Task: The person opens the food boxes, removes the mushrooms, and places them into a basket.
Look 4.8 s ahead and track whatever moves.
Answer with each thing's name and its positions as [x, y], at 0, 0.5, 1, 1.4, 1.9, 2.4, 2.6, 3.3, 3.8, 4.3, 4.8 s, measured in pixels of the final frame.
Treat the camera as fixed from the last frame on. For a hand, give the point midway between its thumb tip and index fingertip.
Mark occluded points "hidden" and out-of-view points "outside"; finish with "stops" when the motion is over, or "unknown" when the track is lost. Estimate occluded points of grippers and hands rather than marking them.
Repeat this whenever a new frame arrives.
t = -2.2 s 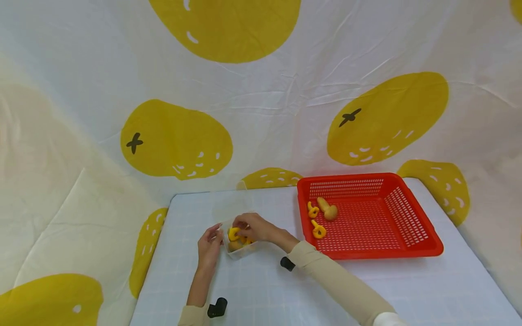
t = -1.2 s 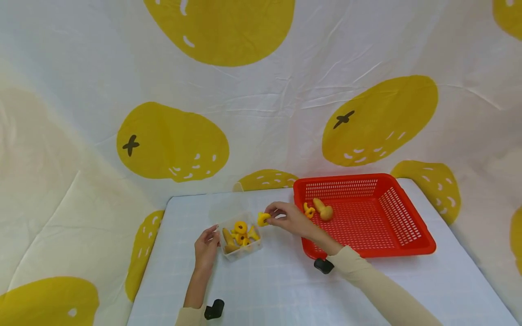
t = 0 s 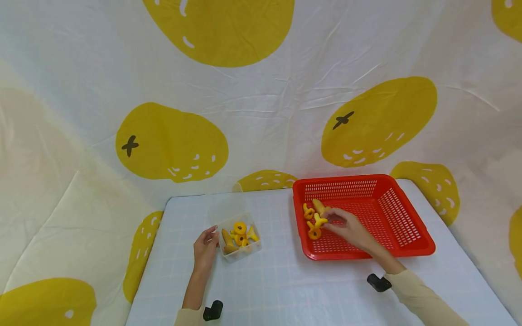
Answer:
small yellow chanterelle mushroom: [319, 221] [329, 233] [325, 237] stops
right hand: [323, 225] [331, 236] [329, 236] [317, 229] [299, 221] [277, 218] [268, 219] [242, 229] [229, 238] stops

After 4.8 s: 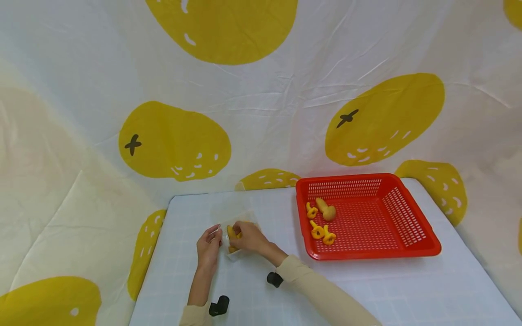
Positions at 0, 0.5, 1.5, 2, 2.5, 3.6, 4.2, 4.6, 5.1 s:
large tan mushroom: [233, 239] [242, 231] [286, 212] [315, 212] [339, 222] [343, 233] stops
right hand: [229, 239] [237, 227] [284, 207] [317, 208] [338, 218] [338, 222] [314, 212] [292, 209] [270, 212]

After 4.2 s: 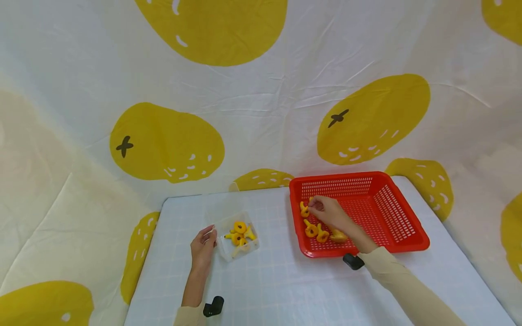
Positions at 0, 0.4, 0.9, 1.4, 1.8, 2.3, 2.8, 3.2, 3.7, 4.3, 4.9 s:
small yellow chanterelle mushroom: [239, 228] [239, 228] [239, 228] [239, 228] [239, 228] [233, 233] [231, 234] [234, 234] [241, 227] [265, 214] [300, 205]
right hand: [308, 211] [286, 208] [264, 211] [245, 222] [235, 227] [230, 237] [230, 238] [232, 236] [243, 227] [266, 215] [303, 206]

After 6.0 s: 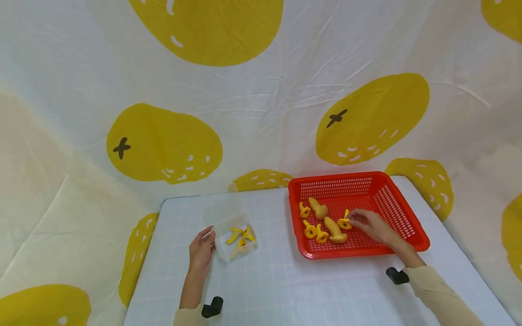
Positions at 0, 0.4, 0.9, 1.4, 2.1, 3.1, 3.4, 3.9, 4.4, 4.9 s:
right hand: [349, 223] [351, 226] [349, 218] [332, 211] [300, 207] [252, 219] [240, 227] [230, 242] [230, 248] [231, 250]

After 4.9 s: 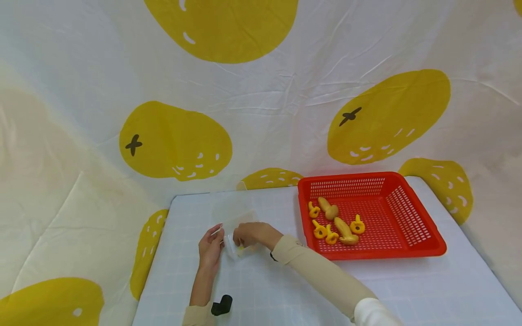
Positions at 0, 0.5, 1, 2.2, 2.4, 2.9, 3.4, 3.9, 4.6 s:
small yellow chanterelle mushroom: [241, 247] [242, 236] [255, 222] [315, 198] [324, 196] [339, 197] [344, 205] [341, 207] [343, 200]
right hand: [240, 249] [240, 238] [252, 222] [314, 196] [323, 193] [337, 195] [342, 203] [336, 204] [334, 194]

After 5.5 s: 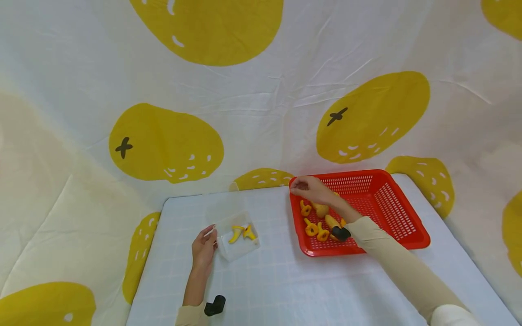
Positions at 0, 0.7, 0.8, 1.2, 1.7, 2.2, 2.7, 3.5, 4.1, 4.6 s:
small yellow chanterelle mushroom: [237, 234] [237, 234] [237, 234] [237, 234] [237, 234] [233, 236] [233, 239] [234, 232] [243, 222] [257, 214]
right hand: [291, 193] [259, 204] [255, 207] [242, 218] [233, 229] [231, 238] [232, 238] [233, 232] [239, 227] [253, 215]

